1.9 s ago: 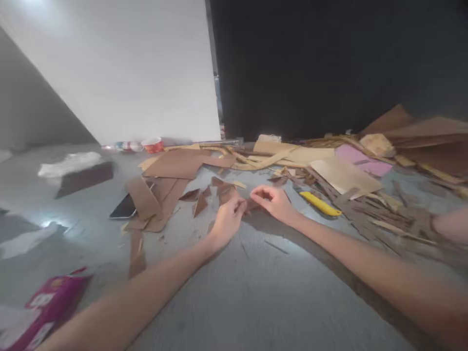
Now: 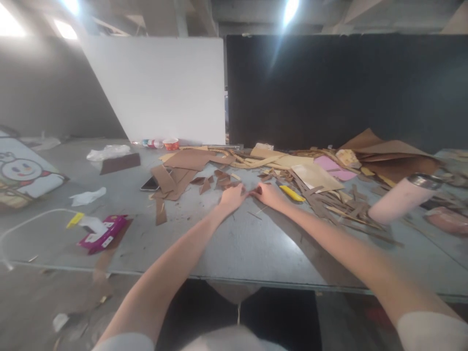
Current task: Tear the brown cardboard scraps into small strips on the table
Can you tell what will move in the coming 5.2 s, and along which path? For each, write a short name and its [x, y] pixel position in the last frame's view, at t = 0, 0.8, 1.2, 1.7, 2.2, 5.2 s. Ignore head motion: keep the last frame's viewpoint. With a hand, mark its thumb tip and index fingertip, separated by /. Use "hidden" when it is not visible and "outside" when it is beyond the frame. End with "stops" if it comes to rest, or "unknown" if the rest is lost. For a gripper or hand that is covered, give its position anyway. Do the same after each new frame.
left hand: [249, 193]/[244, 191] [247, 195]/[247, 200] [247, 195]/[247, 200] [247, 196]/[247, 199] [246, 196]/[246, 200] [246, 197]/[252, 196]
right hand: [250, 193]/[256, 194] [256, 194]/[256, 195] [257, 195]/[252, 195] stops

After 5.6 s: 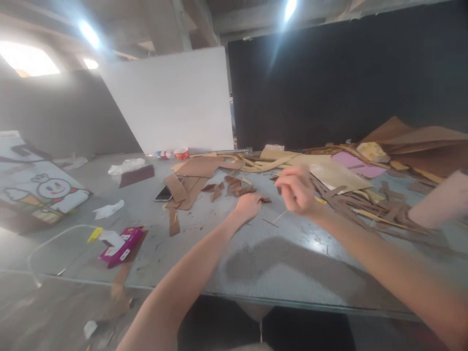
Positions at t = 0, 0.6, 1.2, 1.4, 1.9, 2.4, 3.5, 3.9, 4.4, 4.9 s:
left hand: [259, 201]/[265, 200] [256, 201]/[261, 201] [261, 194]/[264, 196] [260, 191]/[262, 197] [263, 192]/[264, 195] [265, 194]/[264, 192] [267, 194]/[265, 196] [267, 195]/[266, 196] [265, 197]/[264, 192] [262, 198]/[265, 193]

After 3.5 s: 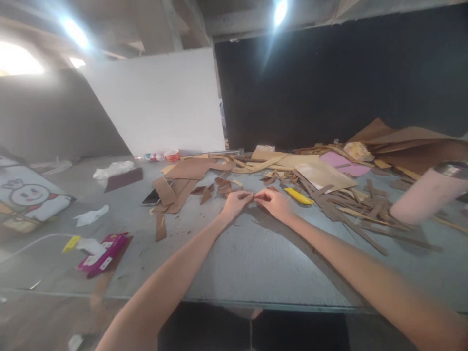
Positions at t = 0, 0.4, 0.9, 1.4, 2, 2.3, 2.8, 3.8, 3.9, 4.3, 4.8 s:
right hand: [254, 199]/[254, 199] [254, 199]/[254, 199] [255, 198]/[255, 197] [256, 198]/[254, 197] [255, 198]/[254, 200] [255, 199]/[254, 200] [254, 198]/[253, 201] [256, 195]/[259, 203] [255, 195]/[260, 206] [254, 197]/[259, 207] [255, 194]/[261, 203]

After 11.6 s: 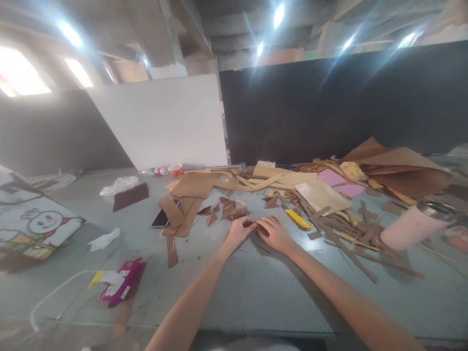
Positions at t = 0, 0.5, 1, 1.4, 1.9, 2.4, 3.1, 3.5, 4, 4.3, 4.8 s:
left hand: [258, 224]/[256, 226] [259, 225]/[259, 229] [258, 225]/[258, 230] [257, 223]/[256, 229] [257, 224]/[257, 230] [259, 227]/[259, 232] [261, 230]/[261, 232] [261, 230]/[261, 233] [258, 226]/[257, 226] [252, 222]/[253, 225] [255, 214]/[255, 219]
right hand: [258, 229]/[253, 225] [259, 230]/[253, 225] [259, 231]/[253, 224] [264, 231]/[259, 228] [265, 230]/[269, 236] [265, 226]/[263, 222] [263, 228]/[261, 231] [264, 227]/[265, 236] [261, 222]/[264, 230] [256, 220]/[258, 226] [259, 214]/[261, 222]

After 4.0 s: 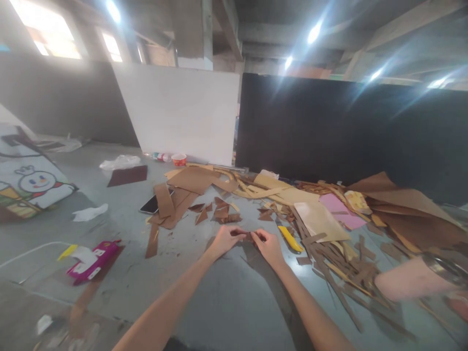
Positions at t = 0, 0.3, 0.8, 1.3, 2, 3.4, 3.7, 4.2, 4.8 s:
small folded brown cardboard piece: [248, 236] [244, 233] [246, 225] [248, 225] [249, 226] [255, 221] stops
left hand: [247, 235]/[247, 235] [242, 229]/[243, 232] [247, 222]/[247, 227] [248, 222]/[246, 227] [247, 220]/[248, 224] [244, 226]/[251, 228] [245, 226]/[252, 227] stops
right hand: [252, 232]/[253, 241] [247, 228]/[248, 236] [251, 223]/[252, 232] [251, 223]/[250, 228] [249, 225]/[252, 234] [261, 223]/[254, 219] [254, 225]/[252, 223] [255, 225]/[254, 229] [255, 225]/[255, 229]

